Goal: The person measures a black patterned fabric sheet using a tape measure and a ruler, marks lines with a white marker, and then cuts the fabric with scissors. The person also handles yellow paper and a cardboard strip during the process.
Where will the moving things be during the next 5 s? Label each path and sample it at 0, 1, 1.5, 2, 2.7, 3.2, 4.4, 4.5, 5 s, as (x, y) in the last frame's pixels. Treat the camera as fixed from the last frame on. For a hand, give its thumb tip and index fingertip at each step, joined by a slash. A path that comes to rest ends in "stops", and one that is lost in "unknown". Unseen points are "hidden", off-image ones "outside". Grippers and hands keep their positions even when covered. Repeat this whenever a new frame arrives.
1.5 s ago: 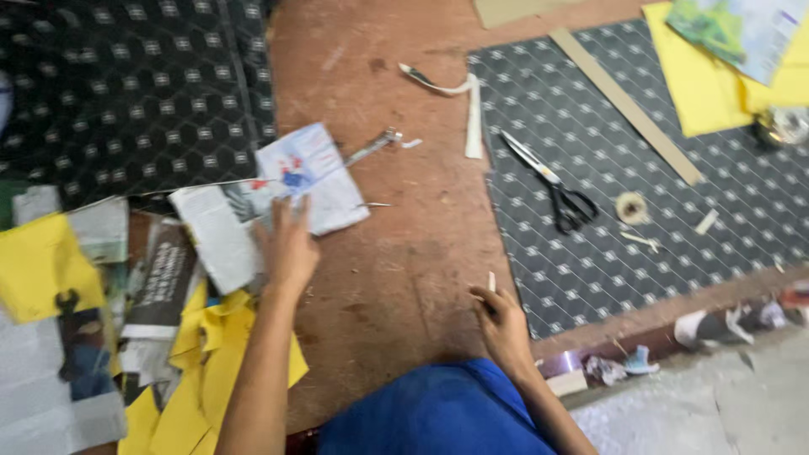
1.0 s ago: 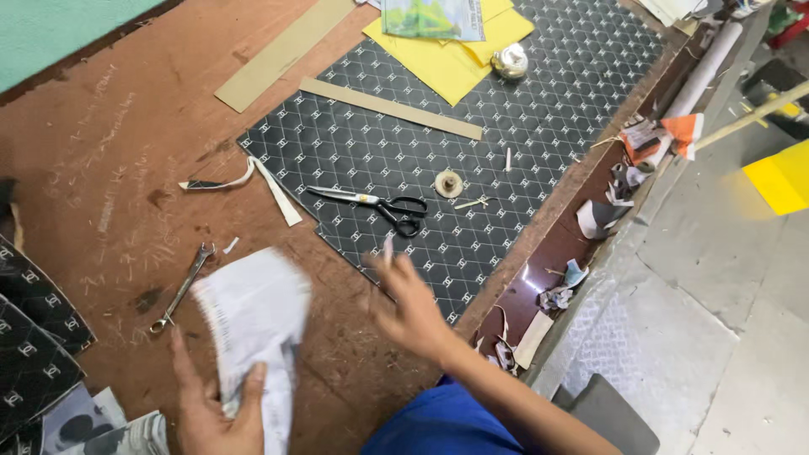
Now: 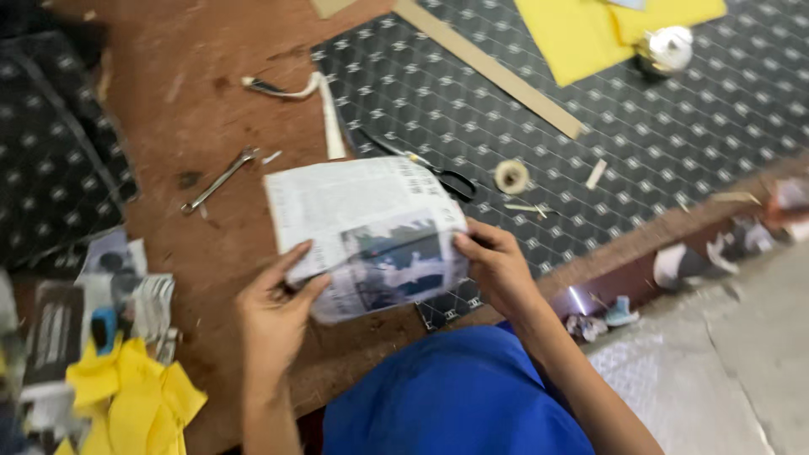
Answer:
folded newspaper piece: (369, 235) (347, 284) (361, 303) (208, 324) outside outside outside outside hidden
short white chalk piece: hidden (375, 193) (376, 216) (342, 218) (328, 255) (328, 251) (338, 251) (344, 252) (397, 246)
left hand: (327, 277)/(307, 243) (251, 319)/(237, 296) (320, 335)/(257, 322) (191, 372)/(148, 365) outside (10, 420)/outside outside outside (142, 283)/(121, 264)
right hand: (461, 238)/(448, 225) (386, 218)/(376, 215) (387, 234)/(381, 235) (343, 243)/(342, 238) (321, 278)/(318, 265) (321, 272)/(318, 264) (330, 277)/(331, 265) (335, 273)/(337, 264) (396, 255)/(401, 238)

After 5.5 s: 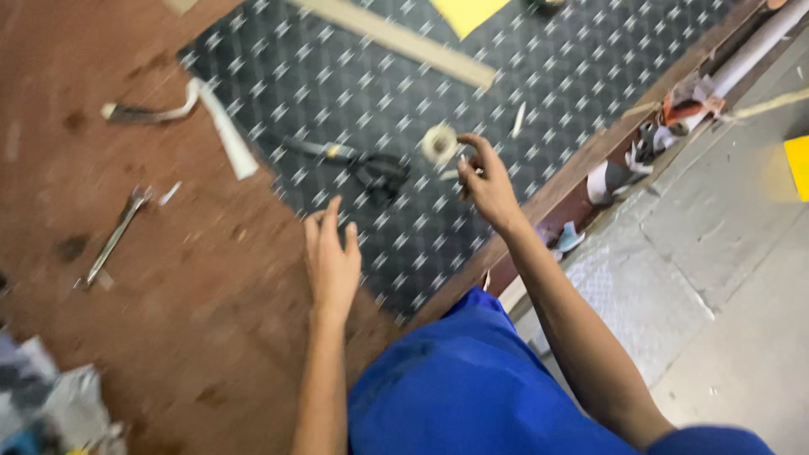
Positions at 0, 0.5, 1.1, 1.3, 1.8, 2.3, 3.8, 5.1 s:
black-handled scissors: (346, 157) (330, 156) (263, 276) (265, 275) stops
small beige tape roll: (440, 144) (430, 151) (574, 53) (587, 50) stops
yellow paper pattern with handwriting: (468, 14) (468, 14) (468, 14) (468, 14) (468, 14) outside (397, 204) (388, 205)
thin pale scrap strip: (450, 174) (450, 174) (450, 174) (450, 174) (474, 176) (341, 268) hidden hidden
left hand: (348, 226)/(330, 199) (361, 157)/(334, 155) (283, 269)/(242, 277) (277, 272)/(253, 275) (474, 178)/(471, 164) (347, 271)/(343, 271) (375, 273)/(342, 269) (364, 272)/(341, 263)
right hand: (461, 165)/(459, 153) (436, 161)/(431, 145) (569, 53)/(581, 45) (583, 38)/(589, 36) (496, 76)/(489, 86) (480, 40)/(481, 8) (474, 189)/(476, 155) (462, 179)/(464, 165)

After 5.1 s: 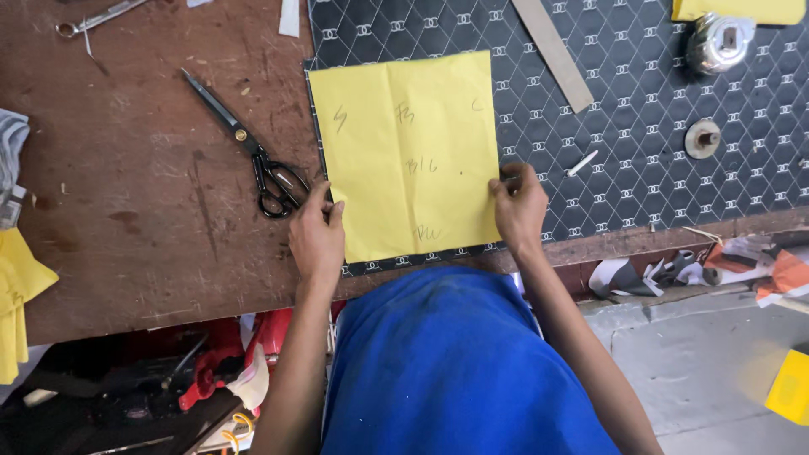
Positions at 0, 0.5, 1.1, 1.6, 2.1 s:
yellow paper pattern with handwriting: (407, 158) (410, 148) (422, 147) (481, 132) (564, 137)
left hand: (342, 206)/(326, 182) (343, 205)/(328, 182) (344, 207)/(328, 185) (335, 203)/(323, 183) (463, 198)/(469, 170)
right hand: (494, 182)/(506, 169) (498, 181)/(508, 178) (498, 182)/(508, 180) (498, 191)/(504, 179) (546, 197)/(550, 183)

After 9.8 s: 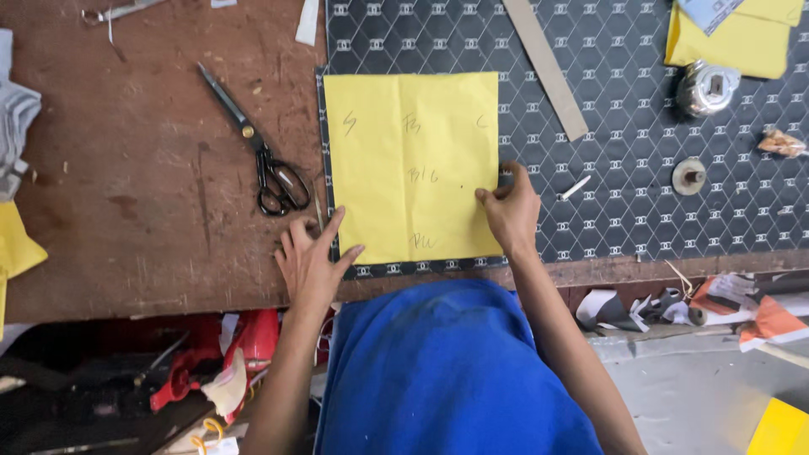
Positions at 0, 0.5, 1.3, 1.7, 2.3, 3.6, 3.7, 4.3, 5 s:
left hand: (362, 249)/(340, 210) (362, 253)/(341, 213) (361, 257)/(342, 212) (362, 254)/(342, 211) (367, 254)/(366, 207) (401, 236)/(383, 191) (428, 238)/(421, 189) (431, 249)/(429, 194) (416, 232)/(407, 182)
right hand: (481, 193)/(504, 171) (495, 186)/(501, 190) (493, 187)/(501, 191) (494, 187)/(500, 191) (493, 186)/(500, 190) (495, 186)/(501, 191) (495, 185)/(501, 190) (484, 205)/(499, 173) (464, 229)/(474, 182)

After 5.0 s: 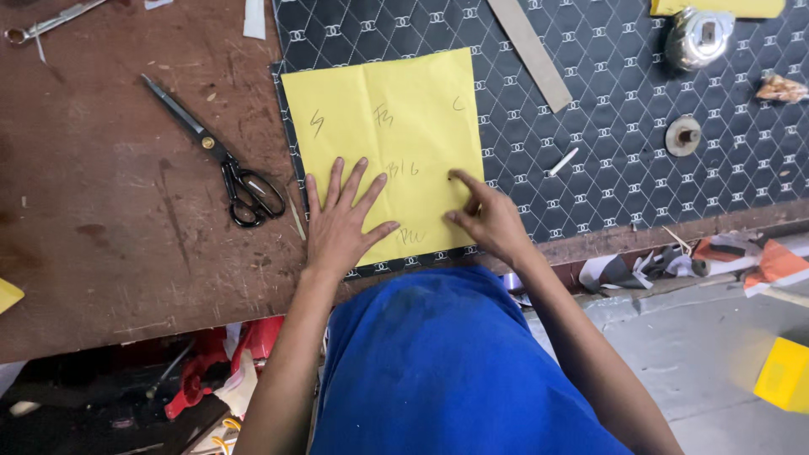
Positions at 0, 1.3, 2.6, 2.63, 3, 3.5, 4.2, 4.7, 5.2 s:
left hand: (398, 226)/(383, 175) (398, 225)/(382, 176) (406, 249)/(398, 215) (403, 249)/(395, 215) (398, 258)/(388, 217) (403, 261)/(390, 217) (403, 261)/(390, 218) (403, 258)/(389, 215) (420, 182)/(411, 145)
right hand: (448, 217)/(453, 167) (436, 141)/(469, 69) (472, 224)/(477, 186) (472, 224)/(478, 186) (475, 222)/(482, 182) (477, 218)/(483, 181) (478, 215)/(483, 181) (478, 212)/(483, 176) (427, 149)/(435, 95)

